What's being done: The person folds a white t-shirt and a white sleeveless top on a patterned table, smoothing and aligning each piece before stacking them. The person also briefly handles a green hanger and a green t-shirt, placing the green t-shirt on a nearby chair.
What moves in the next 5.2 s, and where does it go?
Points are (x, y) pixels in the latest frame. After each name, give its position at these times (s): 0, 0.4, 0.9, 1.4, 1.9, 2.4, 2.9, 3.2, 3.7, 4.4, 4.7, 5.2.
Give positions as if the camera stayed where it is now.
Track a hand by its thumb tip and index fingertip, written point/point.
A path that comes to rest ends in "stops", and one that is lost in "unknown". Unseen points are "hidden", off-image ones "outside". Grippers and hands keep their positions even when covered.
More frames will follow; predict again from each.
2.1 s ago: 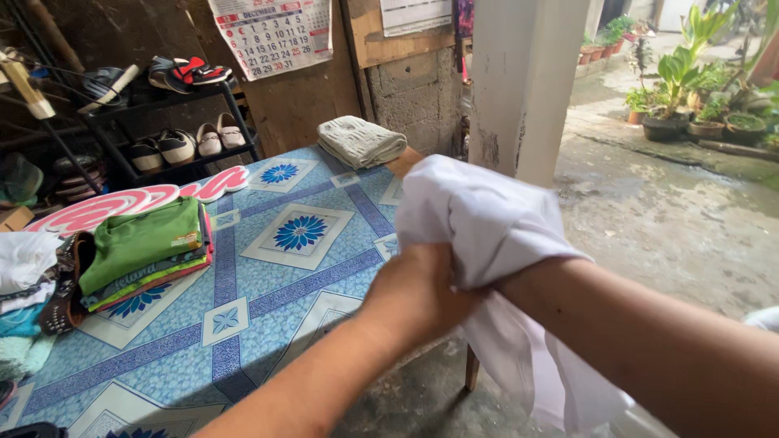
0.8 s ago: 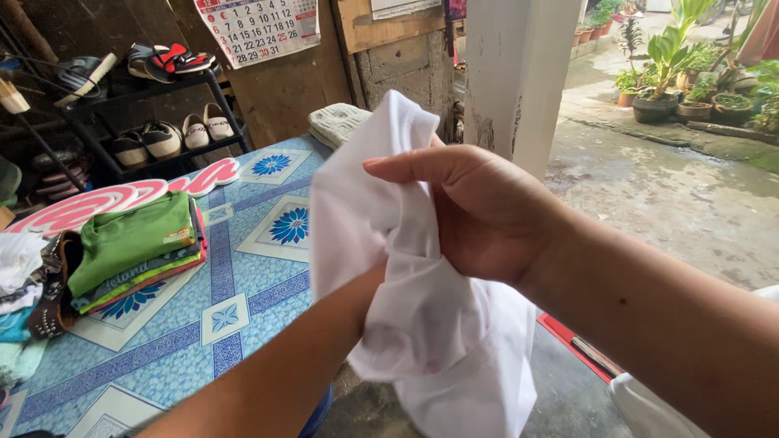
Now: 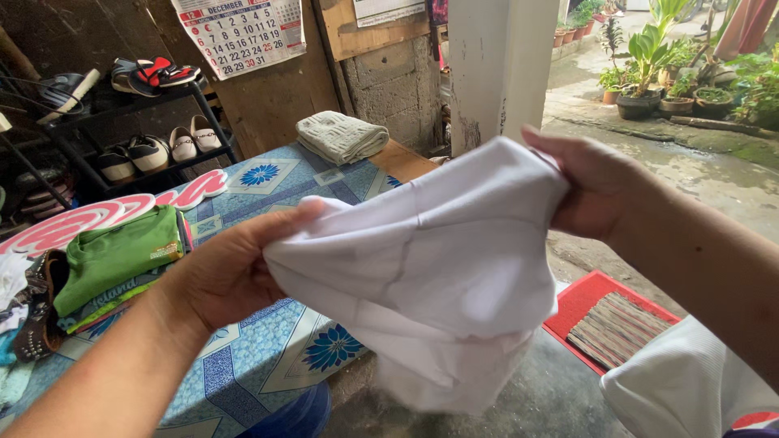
white t-shirt: (438, 274) (419, 249) (447, 280) (477, 281) (437, 309) (450, 280) (401, 294) (420, 317) (482, 329) (386, 347) (338, 326) (324, 338)
left hand: (302, 203)/(337, 208) (365, 213)/(394, 207) (252, 199)/(245, 190) (462, 233)/(448, 198) (442, 207)/(454, 214) (440, 137)/(478, 160) (309, 237)/(339, 234) (327, 250)/(329, 267) (361, 218)/(366, 179) (211, 238)/(199, 208) (86, 227)/(119, 216) (98, 302)/(118, 306)
right hand: (527, 127)/(497, 146) (468, 148)/(439, 157) (523, 161)/(499, 174) (364, 162)/(389, 136) (406, 178)/(417, 180) (355, 281)/(337, 293) (521, 139)/(496, 151) (572, 99)/(558, 105) (544, 164)/(546, 117) (443, 250)/(458, 255) (479, 236)/(498, 231) (480, 130)/(471, 135)

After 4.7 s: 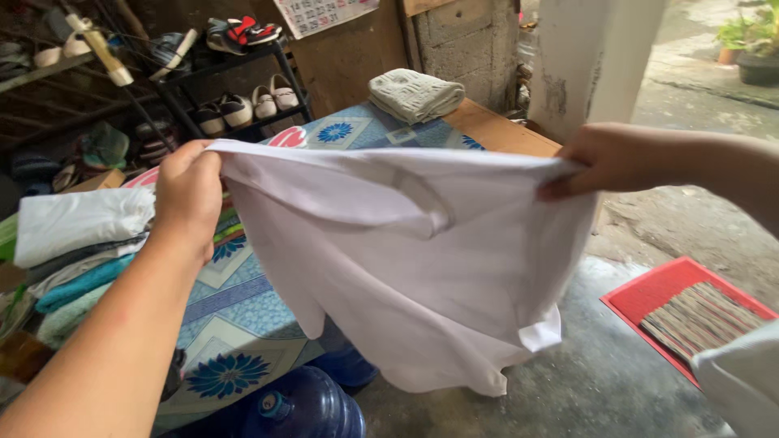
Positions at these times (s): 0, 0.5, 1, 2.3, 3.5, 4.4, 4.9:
white t-shirt: (408, 255) (397, 262) (506, 276) (403, 241) (293, 314) (311, 321) (323, 296)
left hand: (220, 151)/(240, 145) (227, 212)/(236, 219) (365, 226)/(411, 262) (248, 156)/(265, 169) outside/(1, 152) outside outside
right hand: (548, 187)/(568, 186) (564, 76)/(552, 84) (440, 145)/(424, 139) (541, 75)/(512, 92) (533, 309)/(532, 307) (600, 211)/(594, 219) (637, 159)/(615, 169)

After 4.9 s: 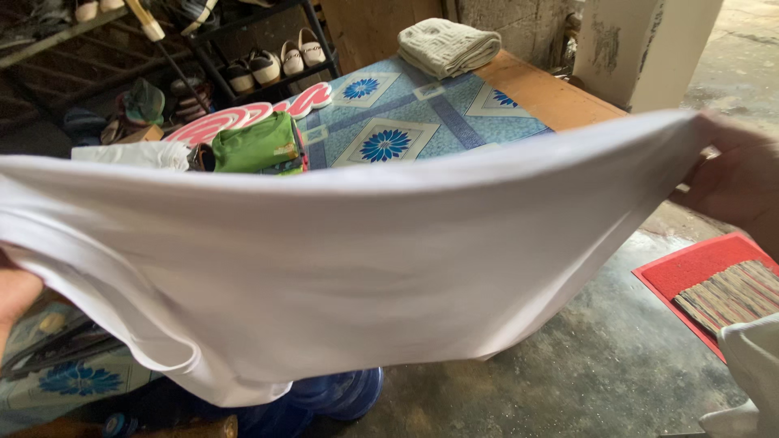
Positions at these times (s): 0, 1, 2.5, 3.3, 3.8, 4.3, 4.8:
white t-shirt: (347, 262) (347, 282) (432, 292) (429, 175) (409, 107) (407, 96) (439, 172)
left hand: (8, 176)/(59, 173) (47, 217)/(80, 212) (136, 265)/(148, 255) (236, 133)/(224, 141) (213, 59)/(216, 60) (254, 156)/(254, 151) (265, 278)/(269, 267)
right hand: (695, 127)/(667, 138) (655, 192)/(643, 195) (755, 141)/(721, 123) (615, 36)/(615, 35) outside (576, 65)/(567, 55) (608, 145)/(595, 137)

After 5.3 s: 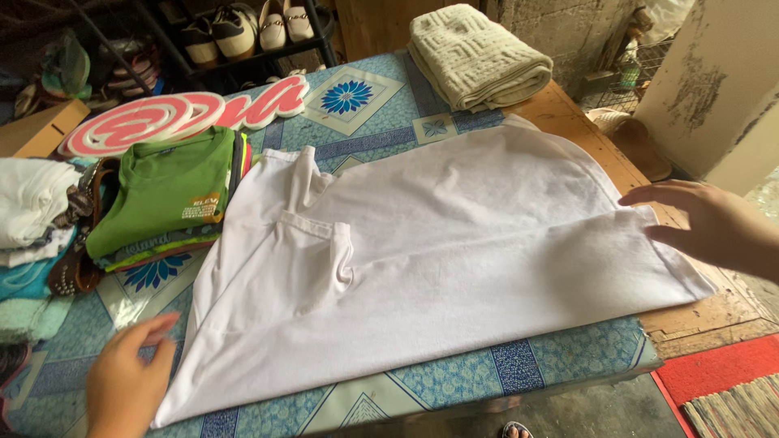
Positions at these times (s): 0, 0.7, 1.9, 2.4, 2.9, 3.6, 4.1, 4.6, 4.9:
white t-shirt: (432, 262) (434, 256) (423, 252) (426, 262) (435, 291) (455, 277) (456, 274) (439, 281) (439, 273)
left hand: (169, 342)/(173, 321) (242, 246)/(245, 247) (146, 393)/(150, 404) (160, 414)/(153, 410) (187, 303)/(180, 275) (357, 197)/(342, 171) (348, 195)/(339, 174) (281, 191)/(261, 188) (269, 160)/(267, 157)
right hand: (649, 236)/(632, 205) (631, 197)/(627, 205) (663, 268)/(668, 280) (676, 250)/(679, 264) (654, 216)/(665, 208) (541, 131)/(547, 131) (543, 119)/(540, 122) (551, 114)/(545, 124) (560, 108)/(556, 117)

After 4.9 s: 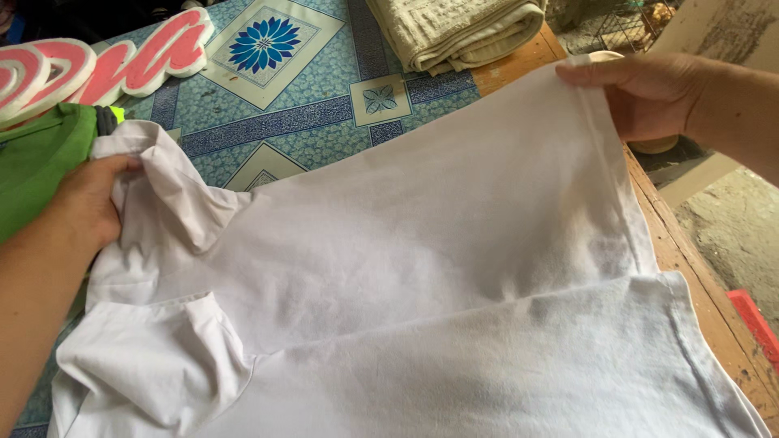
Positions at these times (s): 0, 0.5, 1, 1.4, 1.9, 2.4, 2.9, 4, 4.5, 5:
white t-shirt: (389, 304) (391, 312) (375, 317) (348, 340) (356, 283) (366, 292) (367, 283) (401, 294) (403, 301) (402, 314)
left hand: (149, 164)/(149, 157) (96, 154)/(63, 134) (74, 311)/(86, 343) outside outside outside (28, 431)/(26, 391) (65, 351)/(59, 368) (87, 284)/(95, 284) outside
right hand: (554, 94)/(546, 103) (593, 127)/(595, 122) (239, 293)/(257, 270) (167, 384)/(172, 310) outside (265, 421)/(249, 402) (264, 421)/(242, 367) (642, 300)/(663, 293) (577, 180)/(601, 152) unknown

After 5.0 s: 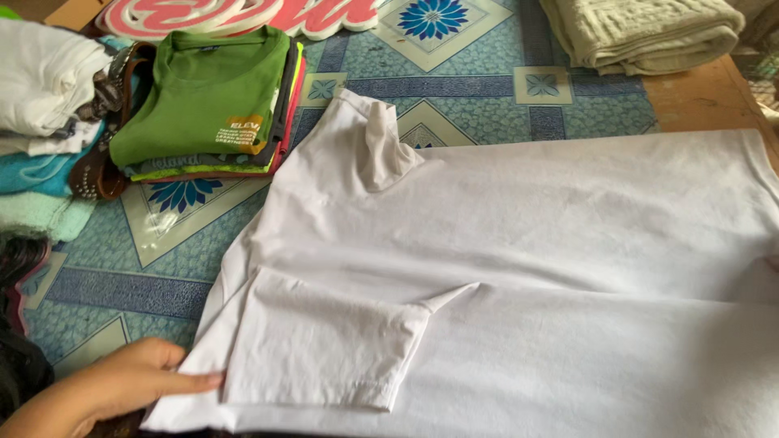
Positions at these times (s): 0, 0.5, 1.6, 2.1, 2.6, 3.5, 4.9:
white t-shirt: (487, 286) (487, 280) (464, 282) (467, 272) (495, 303) (478, 307) (489, 292)
left hand: (218, 382)/(189, 395) (190, 360)/(185, 336) (288, 105)/(284, 105) (159, 146)/(199, 138) (193, 312)/(216, 319) (195, 267)/(207, 253) (204, 241)/(205, 245)

